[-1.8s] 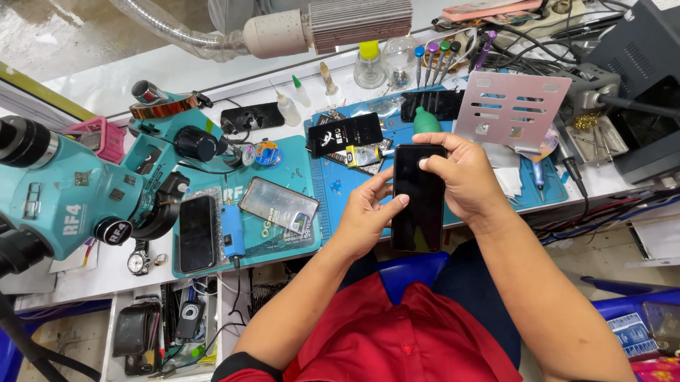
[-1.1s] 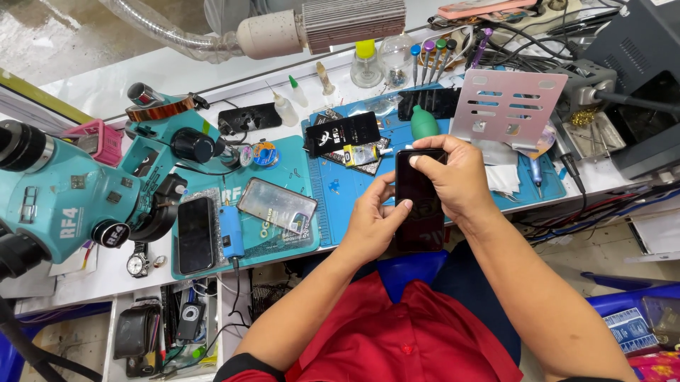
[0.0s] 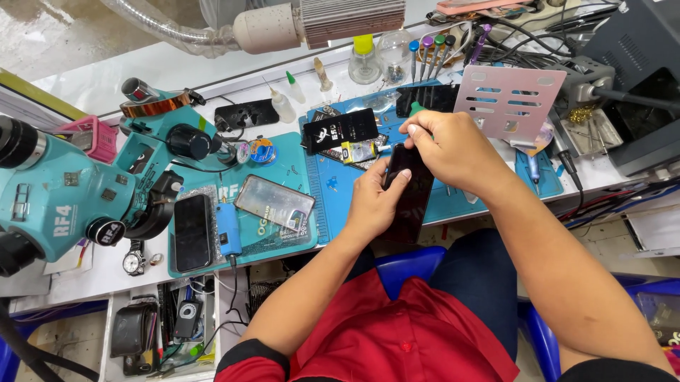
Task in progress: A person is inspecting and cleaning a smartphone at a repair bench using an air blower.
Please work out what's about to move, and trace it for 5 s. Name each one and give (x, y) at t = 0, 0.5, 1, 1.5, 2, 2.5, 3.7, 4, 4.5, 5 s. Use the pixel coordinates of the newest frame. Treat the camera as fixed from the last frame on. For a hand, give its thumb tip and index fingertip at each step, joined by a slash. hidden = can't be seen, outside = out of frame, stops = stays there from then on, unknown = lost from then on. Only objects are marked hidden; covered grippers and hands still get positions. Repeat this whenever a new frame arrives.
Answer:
right hand: (415, 123)/(406, 139) (416, 126)/(408, 145) (416, 127)/(408, 147) (416, 129)/(407, 150) (417, 130)/(410, 151) (416, 130)/(408, 150) (415, 131)/(410, 152) (413, 131)/(409, 150) (411, 132)/(409, 152) (407, 135)/(404, 153)

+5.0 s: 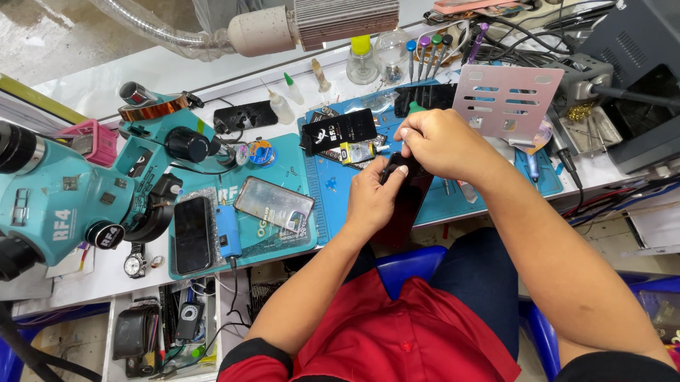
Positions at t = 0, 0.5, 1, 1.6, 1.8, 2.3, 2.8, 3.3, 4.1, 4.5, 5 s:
black smartphone: (403, 197) (399, 196) (394, 190) (394, 191) (394, 191) (391, 192) (398, 185) (405, 192) (405, 196) (393, 178) (397, 179)
left hand: (402, 170)/(398, 179) (396, 166)/(394, 175) (388, 156)/(387, 167) (384, 157)/(386, 171) (381, 156)/(384, 169) (375, 155)/(379, 172) (393, 168)/(397, 155) (403, 177)/(405, 154) (401, 182)/(403, 163) (382, 164)/(381, 153) (389, 169)/(387, 154)
right hand: (403, 135)/(401, 153) (402, 136)/(394, 147) (397, 155)/(387, 138) (394, 155)/(387, 141) (390, 153)/(386, 140) (385, 152)/(383, 142) (405, 153)/(398, 135) (403, 152)/(407, 141) (395, 157)/(404, 145) (409, 154)/(400, 128) (404, 146)/(401, 132)

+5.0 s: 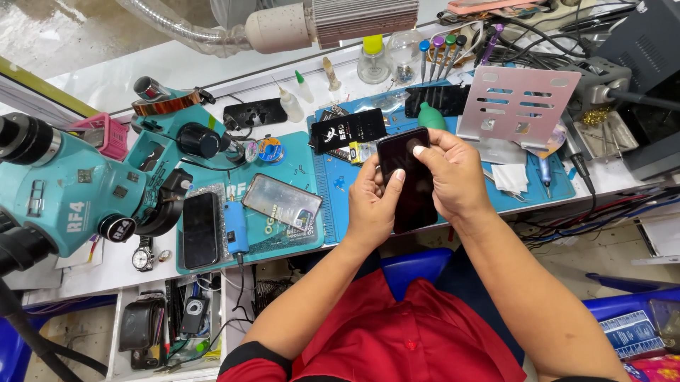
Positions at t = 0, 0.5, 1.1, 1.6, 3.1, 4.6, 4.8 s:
black smartphone: (408, 180) (409, 182) (411, 184) (393, 165) (404, 195) (404, 177) (404, 177)
left hand: (401, 170)/(399, 155) (401, 173)/(398, 156) (403, 174)/(401, 157) (315, 149)/(352, 138) (392, 222)/(404, 172) (402, 192)/(394, 162) (402, 192)/(393, 160)
right hand: (415, 148)/(413, 133) (416, 147)/(414, 137) (417, 147)/(416, 140) (415, 194)/(430, 170) (448, 208)/(446, 197) (409, 227)/(416, 180) (410, 228)/(416, 181)

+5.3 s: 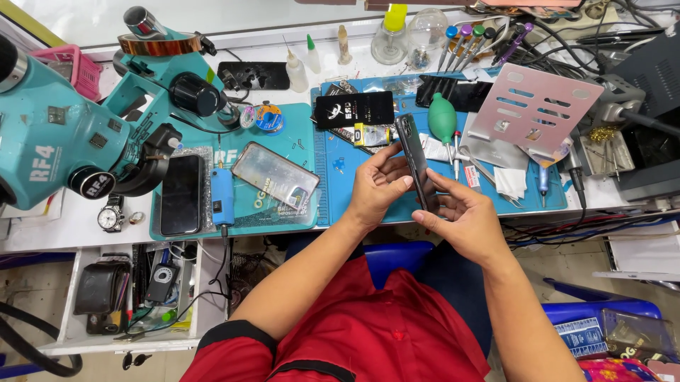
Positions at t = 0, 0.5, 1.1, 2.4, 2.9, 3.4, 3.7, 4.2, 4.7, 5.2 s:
black smartphone: (415, 167) (419, 166) (404, 168) (425, 178) stops
left hand: (412, 179)/(404, 144) (410, 177)/(407, 144) (390, 164)/(434, 172) (405, 172)/(441, 190) (421, 165)/(441, 188) (426, 166)/(443, 187) (427, 168)/(444, 186) (427, 169)/(443, 186) (429, 166)/(441, 190) (425, 167)/(441, 163)
right hand: (417, 217)/(430, 171) (420, 217)/(431, 171) (460, 159)/(472, 153) (463, 136)/(461, 134) (451, 137)/(454, 133) (457, 140)/(457, 137) (461, 141)/(459, 142) (459, 139)/(458, 139) (454, 140)/(455, 135) (460, 136)/(453, 138)

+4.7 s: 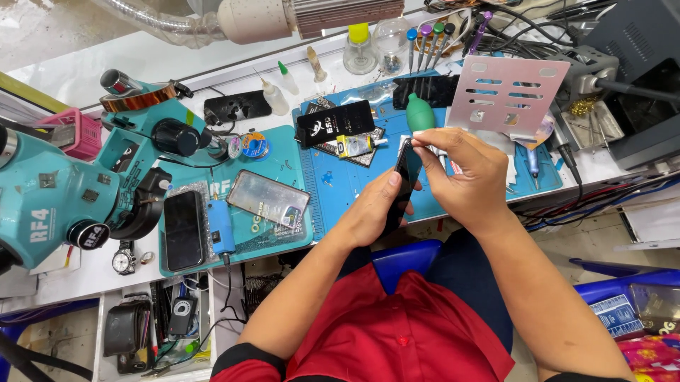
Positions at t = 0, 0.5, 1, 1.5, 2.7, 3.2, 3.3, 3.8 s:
black smartphone: (401, 188) (398, 184) (400, 186) (403, 191) (392, 163) (396, 174) (396, 175) (403, 177)
left hand: (400, 171)/(419, 191) (397, 172)/(417, 165) (401, 175)/(417, 160) (406, 175)/(419, 167) (397, 154)/(411, 138) (401, 163)/(407, 138) (401, 162)/(407, 138) (409, 172)/(406, 132)
right hand: (417, 143)/(415, 138) (421, 138)/(412, 141) (426, 151)/(418, 152) (436, 153)/(425, 160) (401, 188)/(387, 202) (431, 147)/(415, 130) (429, 147)/(417, 130) (429, 143)/(441, 104)

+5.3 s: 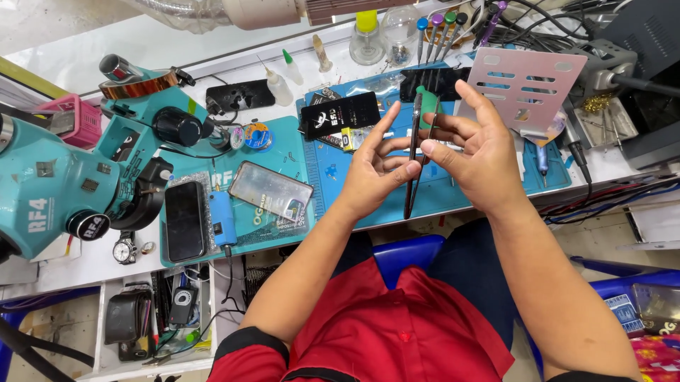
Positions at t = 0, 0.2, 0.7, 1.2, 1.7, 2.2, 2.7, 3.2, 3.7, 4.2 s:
black smartphone: (415, 156) (415, 156) (399, 176) (381, 210) (390, 167) (388, 174) (333, 159) (364, 156) stops
left hand: (416, 165)/(394, 108) (418, 165)/(395, 107) (399, 167)/(401, 141) (400, 176)/(407, 198) (403, 200)/(383, 134) (401, 195)/(377, 140) (336, 151)/(322, 126) (361, 148)/(357, 125) (365, 149)/(361, 124) (367, 150)/(362, 124)
right hand: (426, 148)/(459, 84) (426, 148)/(461, 83) (419, 172)/(442, 115) (405, 208)/(391, 185) (392, 220)/(416, 150) (383, 225)/(390, 177) (387, 140)/(381, 130) (416, 182)/(415, 182) (412, 181)/(415, 174) (413, 182)/(415, 173)

